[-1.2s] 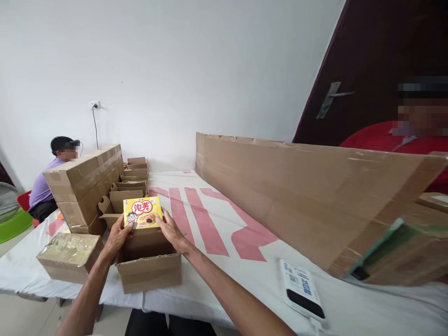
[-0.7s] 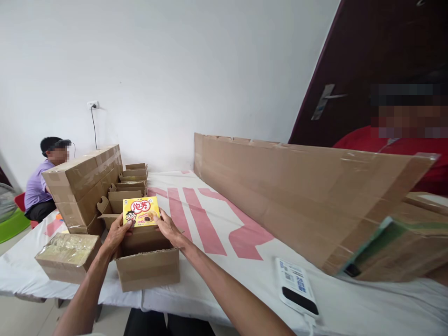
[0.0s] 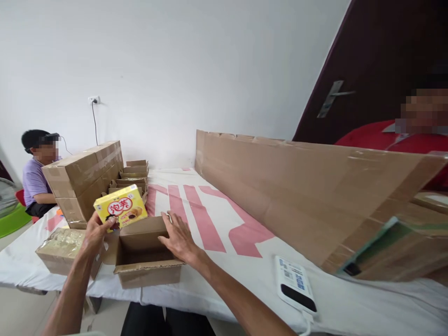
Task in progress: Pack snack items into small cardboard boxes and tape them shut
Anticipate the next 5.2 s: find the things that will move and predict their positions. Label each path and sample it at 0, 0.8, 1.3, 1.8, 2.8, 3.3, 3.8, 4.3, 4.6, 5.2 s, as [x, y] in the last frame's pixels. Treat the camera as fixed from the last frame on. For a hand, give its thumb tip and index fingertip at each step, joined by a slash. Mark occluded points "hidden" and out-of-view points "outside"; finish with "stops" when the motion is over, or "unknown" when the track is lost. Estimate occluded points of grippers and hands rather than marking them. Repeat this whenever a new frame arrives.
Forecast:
yellow snack box: [121, 206] [103, 210] [132, 231] [128, 226] [131, 218] [133, 211] [134, 210] [129, 211] hidden hidden
empty brown cardboard box: [148, 256] [176, 255] [206, 255] [210, 259] hidden hidden [201, 212] [166, 223] [140, 226] [122, 220]
left hand: [117, 218]/[112, 211] [103, 223]/[91, 214] [128, 239]/[120, 231] [124, 235]/[116, 234] [135, 223]/[130, 227] [137, 216]/[133, 219] [137, 213]/[133, 217] [128, 237]/[131, 237] [134, 259]/[133, 261] [134, 231]/[130, 236]
right hand: [162, 237]/[159, 214] [202, 243]/[197, 220] [235, 248]/[238, 227] [237, 250]/[236, 239] unknown

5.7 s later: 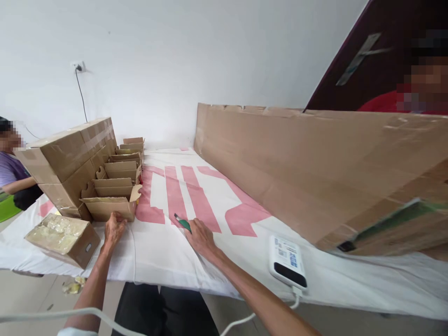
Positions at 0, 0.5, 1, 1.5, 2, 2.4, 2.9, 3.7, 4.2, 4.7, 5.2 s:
small cardboard box with yellowish tape: [63, 240] [63, 240] [63, 240] [69, 242] [106, 257] [127, 261] [132, 254] [132, 254] [131, 255] [131, 255] [139, 249]
green utility knife: [186, 225] [201, 214] [188, 229] [187, 227] [186, 227] [190, 236] [190, 236] [190, 236] [190, 236] [190, 236] [190, 229]
left hand: [124, 220]/[122, 217] [140, 253]/[140, 250] [127, 263]/[132, 263] [47, 228]/[40, 228] [83, 244]/[78, 237] [97, 251]/[97, 239] [98, 253]/[100, 243] [97, 248]/[97, 256] [96, 249]/[95, 243] [105, 254]/[105, 249] [114, 249]/[118, 240]
right hand: [187, 229]/[186, 229] [198, 217]/[197, 216] [191, 231]/[190, 227] [188, 229]/[187, 226] [189, 229]/[188, 226] [177, 239]/[176, 226] [159, 244]/[154, 225] [158, 244]/[156, 227] [157, 246]/[155, 226] [155, 247]/[154, 226] [184, 229]/[185, 223]

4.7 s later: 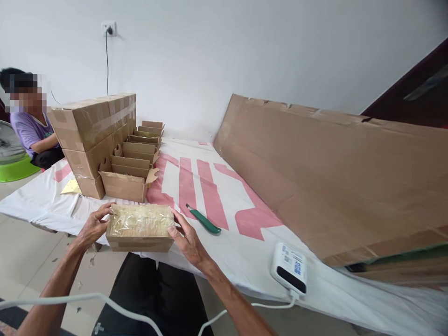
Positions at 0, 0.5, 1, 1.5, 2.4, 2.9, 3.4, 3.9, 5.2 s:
small cardboard box with yellowish tape: [141, 228] [149, 225] [154, 225] [154, 225] [154, 226] [153, 224] [154, 224] [153, 220] [162, 232]
green utility knife: [204, 220] [201, 216] [210, 214] [168, 205] [163, 203] [176, 202] [191, 202] [221, 187] hidden
left hand: [120, 222]/[119, 218] [127, 220]/[131, 212] [131, 221]/[138, 208] [132, 224]/[138, 210] [131, 224]/[138, 209] [130, 222]/[136, 209] [133, 221]/[138, 209] [131, 220]/[133, 200] [141, 241]/[139, 199]
right hand: [168, 225]/[168, 206] [194, 215]/[195, 210] [212, 216]/[208, 218] [169, 206]/[170, 211] [164, 203]/[177, 208] [177, 204]/[187, 206] [192, 203]/[198, 204] [222, 190]/[224, 193] [177, 198]/[172, 188]

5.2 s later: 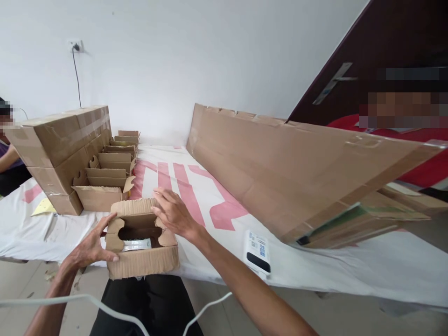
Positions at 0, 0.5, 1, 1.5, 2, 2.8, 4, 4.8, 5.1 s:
small cardboard box with yellowish tape: [141, 243] [144, 241] [146, 234] [144, 229] stops
left hand: [120, 256]/[117, 213] [123, 254]/[120, 211] [125, 242]/[123, 207] [128, 240]/[124, 208] [127, 241]/[124, 209] [128, 274]/[130, 236] [129, 245]/[132, 248] [125, 235]/[124, 246] [123, 238]/[124, 245]
right hand: [153, 206]/[148, 197] [140, 198]/[139, 204] [140, 196]/[146, 201] [141, 243]/[142, 229] [144, 262]/[144, 267] [144, 253]/[147, 264] [142, 238]/[145, 247] [163, 232]/[165, 239] [162, 230]/[168, 238]

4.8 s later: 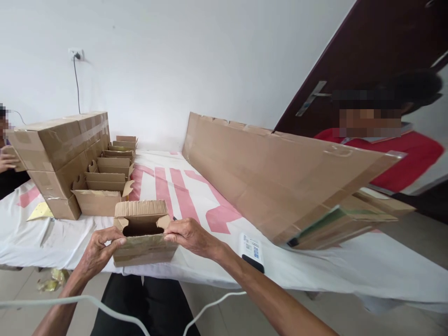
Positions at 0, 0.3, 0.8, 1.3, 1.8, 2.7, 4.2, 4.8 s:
small cardboard box with yellowish tape: [143, 234] [145, 233] [146, 237] [144, 236] [144, 238] [148, 245] [135, 239] [135, 239]
small green and white carton: [143, 242] [143, 242] [143, 242] [143, 242] [143, 242] [137, 255] [137, 203] [138, 191]
left hand: [127, 238]/[125, 250] [125, 241]/[126, 249] [129, 239]/[133, 239] [113, 225]/[112, 231] [123, 236]/[123, 222] [133, 279]/[127, 228] [141, 221]/[140, 196] [140, 206]/[136, 187]
right hand: [163, 235]/[165, 242] [163, 233]/[168, 242] [165, 274]/[170, 272] [157, 267]/[156, 247] [159, 244]/[166, 246] [151, 264]/[150, 251] unknown

